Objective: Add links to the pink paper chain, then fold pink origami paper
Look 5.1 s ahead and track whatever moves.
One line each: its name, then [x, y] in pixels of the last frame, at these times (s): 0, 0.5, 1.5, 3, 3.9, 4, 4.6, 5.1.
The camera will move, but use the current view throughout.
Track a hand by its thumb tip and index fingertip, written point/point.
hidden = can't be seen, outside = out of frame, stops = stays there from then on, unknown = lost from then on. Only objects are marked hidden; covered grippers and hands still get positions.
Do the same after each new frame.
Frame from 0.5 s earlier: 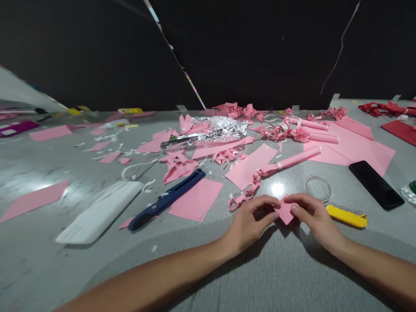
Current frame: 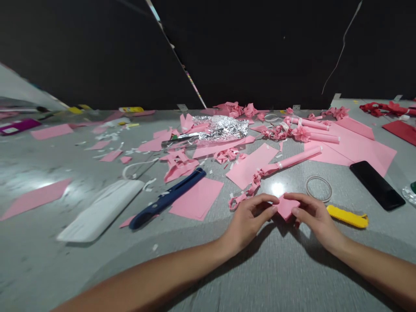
pink origami paper: [287, 208] [285, 211] [284, 211] [285, 218] [281, 216] [283, 217] [282, 218] [285, 222]
left hand: [278, 207]/[280, 205] [279, 203]/[281, 206] [276, 201]/[279, 207] [281, 215]/[279, 215] [287, 225]/[284, 210] [282, 216]/[285, 214] [281, 216]/[285, 214] [285, 218]/[279, 232]
right hand: [290, 210]/[283, 198] [291, 203]/[282, 202] [290, 202]/[280, 205] [284, 216]/[277, 206] [286, 215]/[286, 218] [286, 215]/[285, 213] [285, 216]/[283, 217] [286, 212]/[287, 218]

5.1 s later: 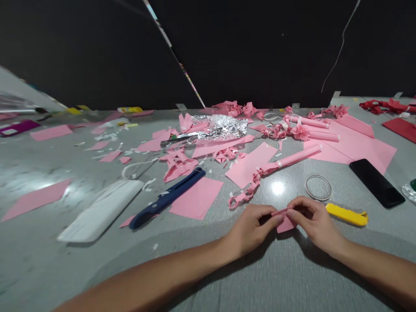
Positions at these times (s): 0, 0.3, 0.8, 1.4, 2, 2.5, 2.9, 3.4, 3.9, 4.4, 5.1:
pink origami paper: [285, 221] [286, 216] [283, 210] [282, 210] [283, 212] [284, 211] [284, 216] [281, 213] [281, 218] [284, 214] [285, 207]
left hand: [285, 217]/[278, 230] [288, 225]/[277, 235] [281, 217]/[282, 211] [275, 220]/[284, 214] [280, 223]/[285, 215] [277, 210]/[281, 212] [277, 211]/[276, 218] [273, 201]/[270, 214] [271, 201]/[269, 213] [286, 223]/[284, 214] [274, 199]/[273, 203]
right hand: [286, 211]/[287, 217] [286, 207]/[288, 218] [288, 207]/[284, 213] [288, 206]/[282, 210] [287, 207]/[282, 211] [289, 206]/[285, 195] [291, 213]/[285, 193] [290, 209]/[283, 197] [282, 230]/[286, 197] [289, 211]/[283, 211] [293, 199]/[293, 201]

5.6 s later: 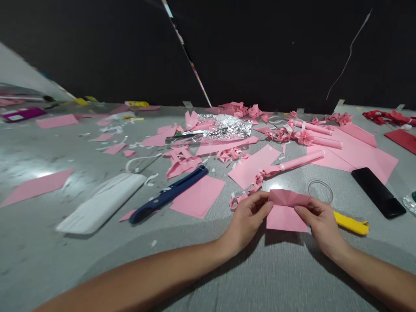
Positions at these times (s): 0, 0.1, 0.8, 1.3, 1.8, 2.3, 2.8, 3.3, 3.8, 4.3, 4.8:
pink origami paper: [288, 210] [288, 211] [286, 217] [301, 238] [292, 214] [295, 228] [284, 220] [286, 225] [289, 219] [289, 218] [285, 221]
left hand: [275, 203]/[277, 202] [276, 203]/[277, 202] [274, 203]/[278, 202] [293, 232]/[289, 219] [274, 210]/[277, 213] [276, 233]/[289, 239] [279, 224]/[286, 227] [281, 215]/[284, 220] [284, 220]/[289, 214] [287, 218]/[288, 217] [281, 209]/[278, 219]
right hand: [293, 207]/[290, 204] [293, 207]/[289, 204] [290, 213]/[289, 213] [289, 227]/[293, 227] [304, 204]/[298, 189] [296, 206]/[294, 197] [288, 229]/[280, 227] [290, 214]/[292, 215] [294, 209]/[290, 209] [293, 209]/[289, 209] [291, 210]/[286, 213]

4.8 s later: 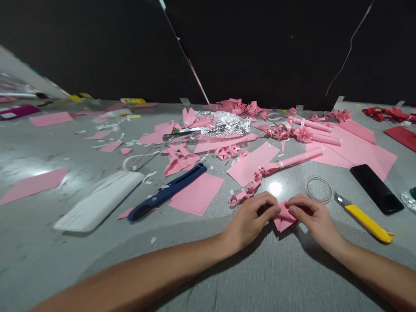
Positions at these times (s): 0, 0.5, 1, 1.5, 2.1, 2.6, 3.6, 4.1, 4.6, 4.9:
pink origami paper: [284, 218] [281, 214] [281, 217] [287, 207] [286, 210] [284, 208] [284, 201] [284, 200] [283, 205] [280, 208]
left hand: [280, 206]/[277, 215] [276, 200]/[274, 210] [280, 210]/[281, 207] [282, 215]/[280, 211] [279, 206]/[276, 210] [276, 202]/[271, 207] [273, 199]/[265, 196] [273, 199]/[268, 189] [277, 204]/[275, 194] [273, 198]/[269, 187]
right hand: [290, 207]/[284, 209] [288, 211]/[282, 209] [286, 213]/[282, 200] [298, 209]/[292, 212] [299, 204]/[289, 197] [290, 209]/[290, 193] [300, 200]/[298, 197] [301, 200]/[298, 198] [297, 201]/[295, 196] [293, 202]/[292, 187]

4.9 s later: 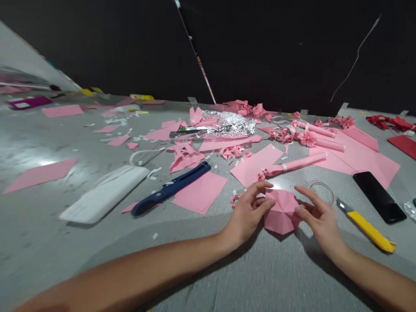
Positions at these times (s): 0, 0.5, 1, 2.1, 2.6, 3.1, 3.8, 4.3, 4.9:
left hand: [276, 200]/[272, 189] [275, 201]/[274, 190] [275, 202]/[274, 190] [276, 202]/[274, 191] [276, 202]/[274, 191] [275, 201]/[274, 190] [276, 201]/[274, 191] [275, 202]/[274, 191] [281, 212]/[277, 204]

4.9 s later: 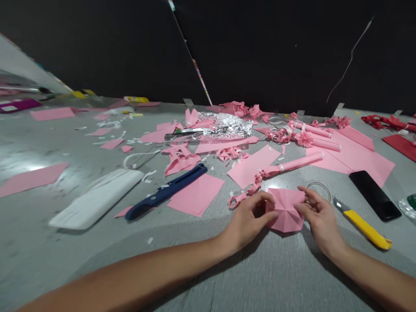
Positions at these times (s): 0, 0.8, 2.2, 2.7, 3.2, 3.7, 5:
left hand: [278, 213]/[274, 205] [276, 214]/[281, 213] [277, 218]/[282, 220] [277, 218]/[281, 220] [277, 218]/[281, 221] [277, 218]/[283, 222] [278, 220]/[283, 225]

